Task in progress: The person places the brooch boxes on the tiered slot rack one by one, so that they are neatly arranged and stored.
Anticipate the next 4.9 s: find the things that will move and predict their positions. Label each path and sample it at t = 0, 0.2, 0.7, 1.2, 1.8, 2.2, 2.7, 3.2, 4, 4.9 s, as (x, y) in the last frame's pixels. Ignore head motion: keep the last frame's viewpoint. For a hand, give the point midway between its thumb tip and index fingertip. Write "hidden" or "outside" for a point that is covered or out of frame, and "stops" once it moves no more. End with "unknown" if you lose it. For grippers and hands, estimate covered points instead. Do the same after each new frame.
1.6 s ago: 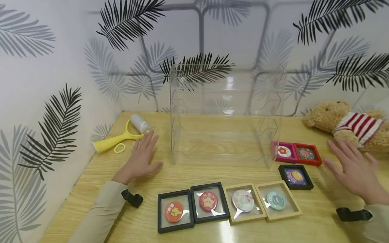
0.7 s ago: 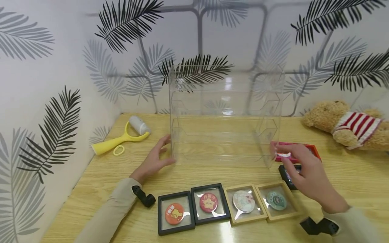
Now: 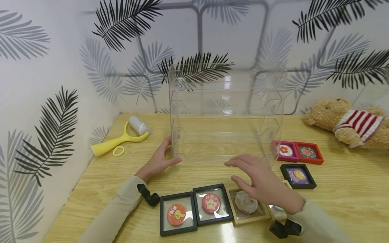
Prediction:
black box with orange thumbs-up brooch: (178, 213) (178, 213) (178, 213) (178, 213) (175, 216) (175, 206) (184, 197) (199, 122) (204, 59) (207, 72)
right hand: (226, 167) (212, 176) (194, 195) (187, 204) (184, 204) (188, 193) (193, 172) (214, 109) (213, 53) (212, 61)

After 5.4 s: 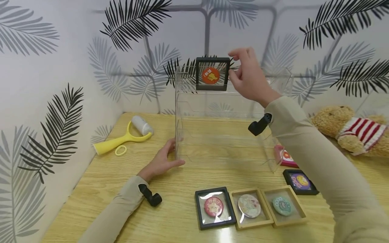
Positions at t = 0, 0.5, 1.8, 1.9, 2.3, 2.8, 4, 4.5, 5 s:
black box with red star brooch: (215, 207) (215, 207) (215, 207) (215, 207) (215, 206) (216, 201) (250, 132) (260, 72) (258, 62)
right hand: (228, 68) (233, 119) (222, 194) (222, 196) (219, 198) (220, 193) (258, 116) (272, 71) (268, 57)

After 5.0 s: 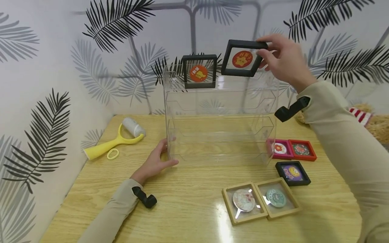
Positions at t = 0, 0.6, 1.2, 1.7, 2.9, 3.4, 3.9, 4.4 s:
black box with red star brooch: (244, 58) (239, 71) stops
right hand: (253, 53) (248, 62) (257, 68) (256, 102) (249, 174) (248, 188) (245, 196) (243, 196)

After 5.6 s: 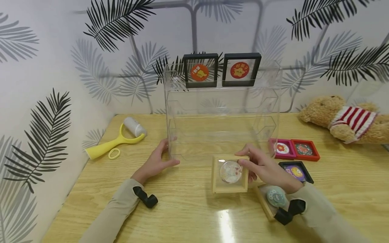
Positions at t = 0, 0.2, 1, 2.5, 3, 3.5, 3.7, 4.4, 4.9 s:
beige box with white patterned brooch: (230, 173) (226, 153) (215, 95) (199, 98) stops
right hand: (236, 155) (233, 140) (225, 91) (213, 94) (227, 114) (248, 142) (254, 150) (269, 181) (275, 190)

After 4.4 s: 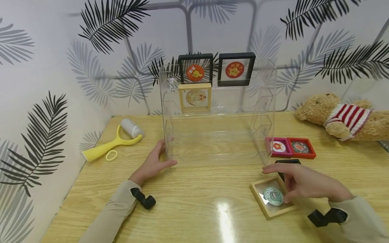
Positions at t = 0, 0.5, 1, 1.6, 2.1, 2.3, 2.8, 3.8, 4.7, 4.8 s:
beige box with teal brooch: (274, 196) (274, 197) (268, 190) (266, 183) (255, 146) (253, 124) (243, 90) (233, 98) stops
right hand: (266, 180) (272, 188) (267, 183) (265, 161) (259, 130) (259, 112) (253, 89) (242, 92) (275, 112) (278, 115)

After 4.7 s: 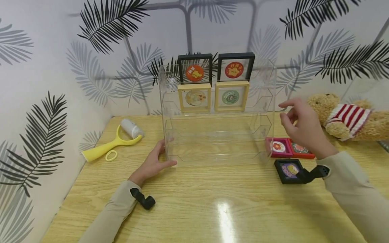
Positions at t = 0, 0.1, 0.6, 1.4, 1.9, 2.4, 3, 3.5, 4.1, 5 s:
pink box with flower brooch: (278, 146) (278, 146) (278, 146) (279, 146) (279, 142) (294, 130) (257, 135) (218, 123) (199, 130) (199, 130)
right hand: (274, 112) (278, 115) (277, 139) (276, 145) (275, 142) (292, 129) (260, 125) (224, 119) (204, 125) (223, 132)

